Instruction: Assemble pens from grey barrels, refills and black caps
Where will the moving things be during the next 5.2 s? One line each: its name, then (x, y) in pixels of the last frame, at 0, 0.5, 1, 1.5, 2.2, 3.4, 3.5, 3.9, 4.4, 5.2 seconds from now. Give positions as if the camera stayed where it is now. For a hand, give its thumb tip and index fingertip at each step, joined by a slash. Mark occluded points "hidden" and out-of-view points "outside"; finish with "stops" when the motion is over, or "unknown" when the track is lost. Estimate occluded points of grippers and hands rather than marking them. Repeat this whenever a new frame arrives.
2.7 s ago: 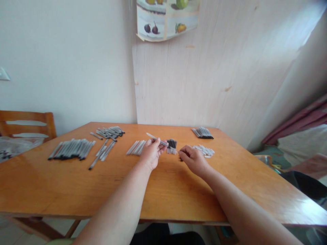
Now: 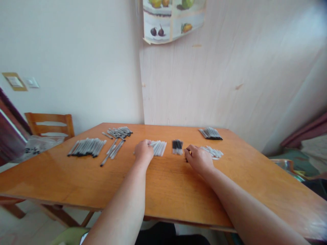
left hand: (149, 147)/(151, 144) (149, 148)/(150, 145) (154, 149)/(152, 146) (152, 149)/(151, 145) (154, 146)/(154, 144) (161, 147)/(161, 144) (160, 146)/(161, 144) (134, 149)/(134, 145) (116, 152)/(113, 149) (123, 163)/(123, 159)
right hand: (187, 150)/(189, 153) (188, 149)/(190, 153) (188, 149)/(190, 152) (188, 149)/(190, 153) (183, 155)/(188, 159) (175, 161)/(181, 163) (175, 161)/(181, 163) (174, 162)/(180, 164) stops

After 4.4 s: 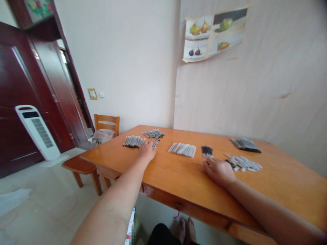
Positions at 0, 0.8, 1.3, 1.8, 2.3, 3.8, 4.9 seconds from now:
grey pen barrel: hidden hidden (154, 151) (186, 148) (198, 161) (202, 167) (198, 160)
translucent pen cap: hidden hidden hidden hidden (203, 174) (209, 176) (256, 169)
left hand: (155, 148)/(152, 145) (161, 156)/(160, 154) (159, 157)/(157, 156) (185, 161)/(182, 161) (201, 168)/(199, 167) (201, 157)/(200, 161) (204, 162)/(202, 164)
right hand: (205, 163)/(209, 167) (206, 162)/(210, 166) (217, 167)/(219, 171) (206, 174)/(202, 175) (207, 177)/(205, 178) (206, 176)/(206, 183) (255, 172)/(254, 169)

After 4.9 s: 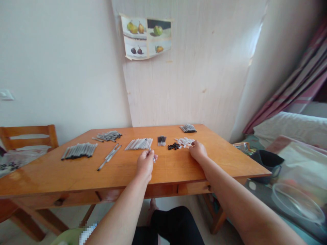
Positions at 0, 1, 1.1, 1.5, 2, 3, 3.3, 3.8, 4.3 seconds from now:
grey pen barrel: (151, 151) (158, 151) (160, 153) (157, 143) (155, 131) stops
small black pen tip: (146, 140) (162, 140) (167, 144) (170, 143) (166, 135) stops
left hand: (154, 151)/(154, 154) (160, 155)/(160, 156) (162, 156)/(162, 156) (157, 147)/(152, 144) (159, 129)/(160, 131) (161, 131)/(162, 133) stops
right hand: (192, 148)/(192, 146) (175, 147)/(175, 151) (170, 148)/(171, 153) (172, 140)/(173, 147) (169, 132)/(166, 138) (168, 135)/(168, 140) (167, 135)/(167, 139) (169, 135)/(167, 141) (167, 138)/(168, 141)

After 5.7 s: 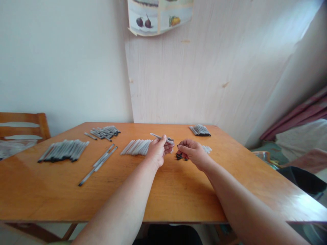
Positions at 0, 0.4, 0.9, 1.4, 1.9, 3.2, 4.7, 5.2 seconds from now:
small black pen tip: (178, 146) (185, 151) (185, 157) hidden hidden hidden hidden hidden
left hand: (166, 135)/(167, 139) (164, 135)/(165, 139) (164, 134)/(166, 139) (168, 136)/(169, 140) (162, 132)/(162, 137) (160, 138)/(160, 142) (134, 142)/(130, 143) unknown
right hand: (178, 147)/(180, 148) (187, 154)/(187, 153) (187, 159)/(186, 157) (180, 150)/(180, 151) (181, 151)/(183, 153) (173, 148)/(176, 150) (187, 135)/(188, 140) (187, 135)/(189, 141)

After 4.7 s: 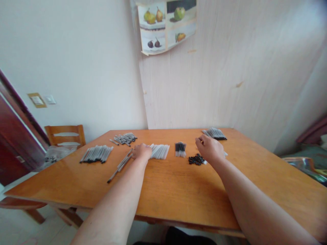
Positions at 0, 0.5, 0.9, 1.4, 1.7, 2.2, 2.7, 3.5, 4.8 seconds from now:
grey pen with black tip: (126, 160) (126, 160) (126, 160) (126, 160) (126, 160) hidden hidden (145, 142) (173, 140)
right hand: (198, 139)/(201, 144) (198, 139)/(201, 145) (198, 139)/(200, 144) (197, 140)/(200, 145) (197, 140)/(200, 145) (197, 141)/(200, 146) (197, 142)/(199, 147) (191, 144)/(193, 149) (182, 150)/(184, 157)

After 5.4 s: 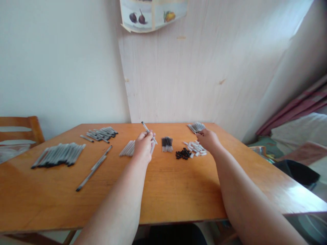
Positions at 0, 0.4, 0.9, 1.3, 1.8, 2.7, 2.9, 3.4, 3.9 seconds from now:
grey pen with black tip: (149, 133) (154, 132) (161, 136) (165, 138) (160, 135) stops
translucent pen cap: (198, 135) (200, 141) hidden hidden hidden hidden hidden hidden hidden
left hand: (153, 132)/(153, 132) (158, 135)/(158, 132) (160, 138)/(161, 134) (163, 141)/(166, 135) (165, 134)/(166, 137) stops
right hand: (197, 135)/(198, 137) (200, 142)/(201, 145) (196, 135)/(196, 139) (176, 138)/(175, 147) (173, 140)/(174, 148) (173, 139)/(173, 147) (173, 140)/(174, 146) (174, 139)/(174, 148) (172, 143)/(174, 147)

